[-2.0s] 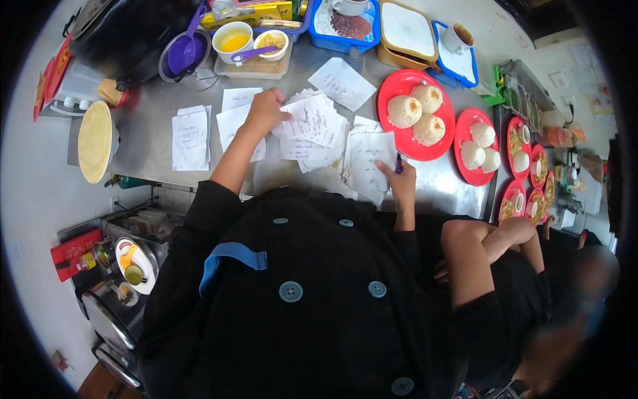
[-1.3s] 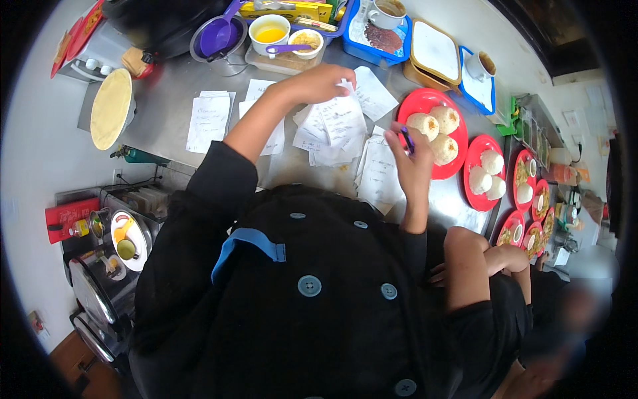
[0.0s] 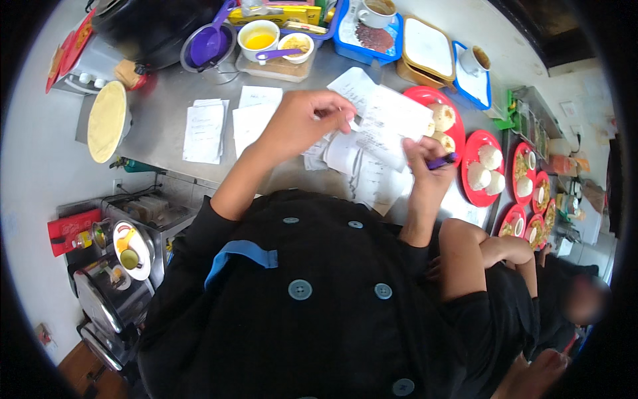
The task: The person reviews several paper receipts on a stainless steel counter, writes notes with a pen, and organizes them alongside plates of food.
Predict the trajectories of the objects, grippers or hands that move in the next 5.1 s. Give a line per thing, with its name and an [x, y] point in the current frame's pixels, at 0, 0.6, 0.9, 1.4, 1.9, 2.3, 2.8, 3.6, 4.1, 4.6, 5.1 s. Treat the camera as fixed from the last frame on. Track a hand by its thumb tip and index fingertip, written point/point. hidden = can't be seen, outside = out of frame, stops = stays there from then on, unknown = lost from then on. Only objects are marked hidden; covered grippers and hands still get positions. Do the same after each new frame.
purple pen: [442, 161] [473, 182] [477, 187] [482, 197] [484, 205] [484, 208] [481, 209] stops
long printed receipt: [394, 125] [447, 137] [452, 140] [463, 149] [467, 156] [466, 158] [464, 160] [460, 162] stops
left hand: [348, 116]/[349, 111] [277, 156]/[270, 142] [263, 145]/[259, 141] [312, 142]/[314, 134] [367, 165]/[376, 154] [353, 192]/[364, 191] [348, 200]/[368, 199] [362, 179]/[372, 175] [364, 189]/[382, 173] [367, 178]/[375, 168] [357, 188]/[375, 186]
right hand: [408, 144]/[415, 140] [461, 153]/[462, 156] [465, 157]/[465, 160] [474, 166]/[474, 168] [476, 174]/[477, 177] [474, 175]/[475, 178] [470, 178]/[471, 181] [467, 179]/[467, 181] stops

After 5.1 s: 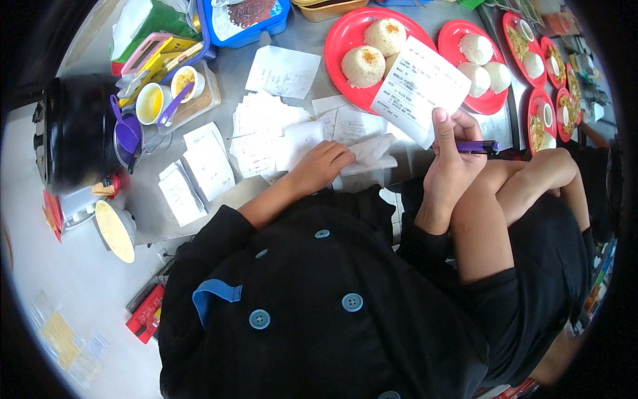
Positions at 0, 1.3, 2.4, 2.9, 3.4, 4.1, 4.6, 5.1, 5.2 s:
purple pen: [476, 147] [471, 142] [464, 132] [477, 144] [481, 155] [440, 146] [513, 175] [475, 159] [475, 160]
long printed receipt: [421, 92] [414, 91] [407, 84] [415, 88] [411, 98] [343, 118] [276, 99] [280, 106] [278, 107]
large handwritten order slip: hidden hidden hidden [328, 80] [315, 101] [336, 176] [421, 112] [372, 121] [371, 125]
stack of handwritten slips: [363, 150] [362, 149] [349, 160] stops
left hand: [336, 168]/[352, 157] [337, 174]/[344, 153] [330, 114]/[325, 99] [312, 79]/[311, 68] [251, 67]/[257, 59] [282, 102]/[297, 97] [234, 97]/[242, 83] [252, 101]/[257, 78] [250, 102]/[256, 76]
right hand: [440, 112]/[444, 110] [434, 108]/[439, 106] [428, 103]/[432, 102] [439, 111]/[443, 108] [439, 121]/[444, 114] [381, 133]/[386, 123] [465, 129]/[469, 112] [417, 124]/[421, 114] [419, 127]/[420, 116]

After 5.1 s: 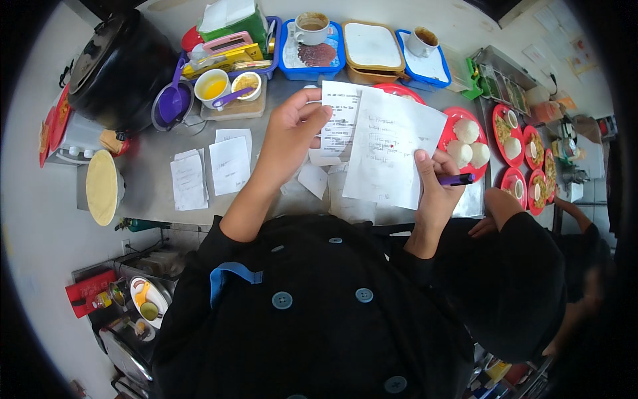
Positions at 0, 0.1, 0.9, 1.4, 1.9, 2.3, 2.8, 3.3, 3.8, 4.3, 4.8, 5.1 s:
purple pen: [455, 180] [455, 180] [452, 182] [465, 185] [461, 187] [452, 199] [456, 215] [466, 199] [483, 188] [476, 203] stops
long printed receipt: [341, 120] [340, 119] [339, 115] [347, 120] [348, 122] [352, 130] [391, 132] [435, 131] [480, 145] [471, 159] stops
large handwritten order slip: [393, 148] [392, 150] [391, 153] [407, 152] [405, 154] [396, 168] [412, 185] [431, 173] [467, 164] [461, 174] [458, 176] [455, 178]
left hand: [328, 108]/[332, 97] [327, 108]/[331, 96] [327, 105]/[323, 81] [327, 108]/[328, 83] [329, 107]/[329, 85] [348, 116]/[347, 96] [396, 144]/[396, 123] [424, 140]/[425, 124] [473, 107]/[475, 106] [469, 86]/[456, 75] [470, 94]/[460, 85] [467, 89]/[458, 86]
right hand: [421, 153]/[423, 150] [422, 154]/[423, 151] [419, 155]/[420, 153] [434, 156]/[436, 156] [432, 159]/[435, 157] [422, 171]/[423, 170] [433, 188]/[432, 187] [448, 176]/[445, 175] [477, 166]/[475, 170] [470, 180]/[469, 182] [466, 179]/[465, 185] [465, 183]/[465, 186]

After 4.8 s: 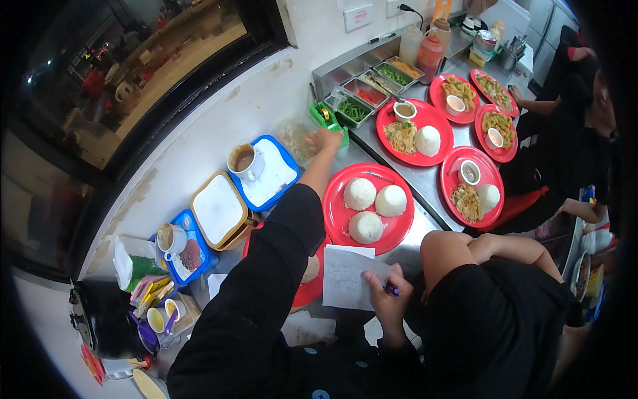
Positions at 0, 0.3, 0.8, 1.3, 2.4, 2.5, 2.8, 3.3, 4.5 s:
purple pen: [391, 289] [396, 288] [356, 313] [304, 338] [243, 366] [243, 366] [249, 364] [245, 375] [294, 321]
long printed receipt: [354, 250] [359, 250] [302, 294] [234, 336] hidden hidden hidden hidden hidden
large handwritten order slip: [354, 280] [357, 280] [373, 274] [264, 353] [238, 380] [237, 378] [235, 372] [237, 376] [199, 370]
left hand: [341, 134]/[327, 134] [332, 135]/[324, 140] [337, 135]/[334, 133] [229, 353]/[189, 324] [208, 375]/[202, 371] [209, 373]/[202, 369] [207, 369]/[195, 362] [219, 377]/[215, 368] [207, 366]/[175, 368]
right hand: [365, 276]/[372, 277] [370, 277]/[375, 276] [391, 273]/[404, 269] [268, 341]/[269, 330] [225, 370]/[226, 362] [226, 370]/[226, 362] [231, 365]/[232, 358] [229, 373]/[229, 367] [280, 325]/[277, 317]

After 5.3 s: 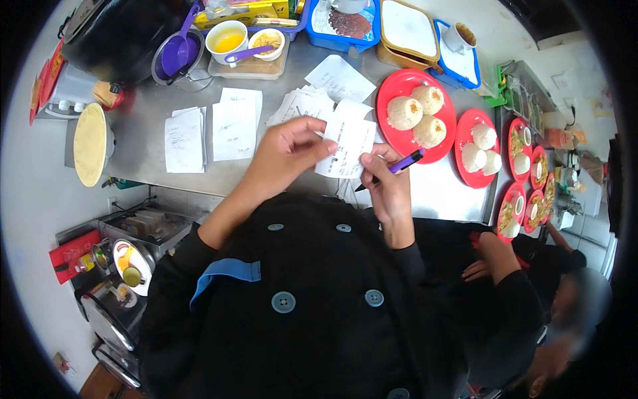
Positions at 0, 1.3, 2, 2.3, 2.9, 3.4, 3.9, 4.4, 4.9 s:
purple pen: [396, 167] [454, 181] [472, 210] [467, 227] [408, 221] [422, 220] [410, 195] [408, 182] [409, 182]
short printed receipt: [345, 146] [421, 139] [452, 164] [450, 181] [374, 208] [391, 207] [374, 187] [376, 171] [379, 167]
handwritten add-on slip: [242, 97] [242, 97] [242, 97] [242, 97] [242, 97] [242, 97] [242, 97] [245, 98] [218, 88]
stack of handwritten slips: [357, 190] [357, 190] [379, 176] [379, 181] [384, 187] [375, 188] [373, 181] [367, 185] [367, 185]
left hand: [328, 144]/[331, 132] [246, 112]/[248, 110] [350, 161]/[349, 153] [344, 159]/[344, 151] [351, 187]/[352, 182] [353, 166]/[360, 157] [347, 172]/[352, 168] [232, 93]/[223, 91] [210, 78]/[201, 71]
right hand: [364, 159]/[369, 154] [435, 150]/[440, 153] [461, 180]/[464, 183] [459, 196]/[460, 198] [390, 217]/[396, 214] [403, 214]/[407, 213] [391, 189]/[394, 188] [387, 179]/[394, 178] [389, 175]/[398, 173]

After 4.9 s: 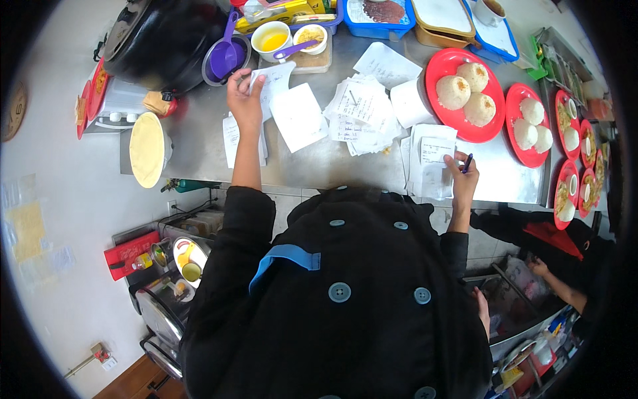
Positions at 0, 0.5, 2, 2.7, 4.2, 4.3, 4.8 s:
purple pen: [467, 164] [490, 178] [553, 188] [550, 188] [552, 215] [554, 214] [559, 199]
short printed receipt: [437, 151] [454, 146] [548, 127] hidden hidden hidden [561, 131]
handwritten add-on slip: [271, 85] [327, 85] [536, 155] [538, 161] [547, 180] [549, 179] [549, 156]
left hand: [262, 76]/[252, 71] [298, 60]/[298, 49] [548, 131]/[544, 120] [548, 140]/[544, 137] [530, 64]/[525, 59] [533, 62]/[528, 57] [560, 133]/[557, 75]
right hand: [447, 158]/[455, 155] [468, 160]/[472, 157] [549, 163]/[545, 162] [547, 163]/[543, 163] [555, 186]/[550, 191] [557, 184]/[552, 188] [552, 163]/[552, 160]

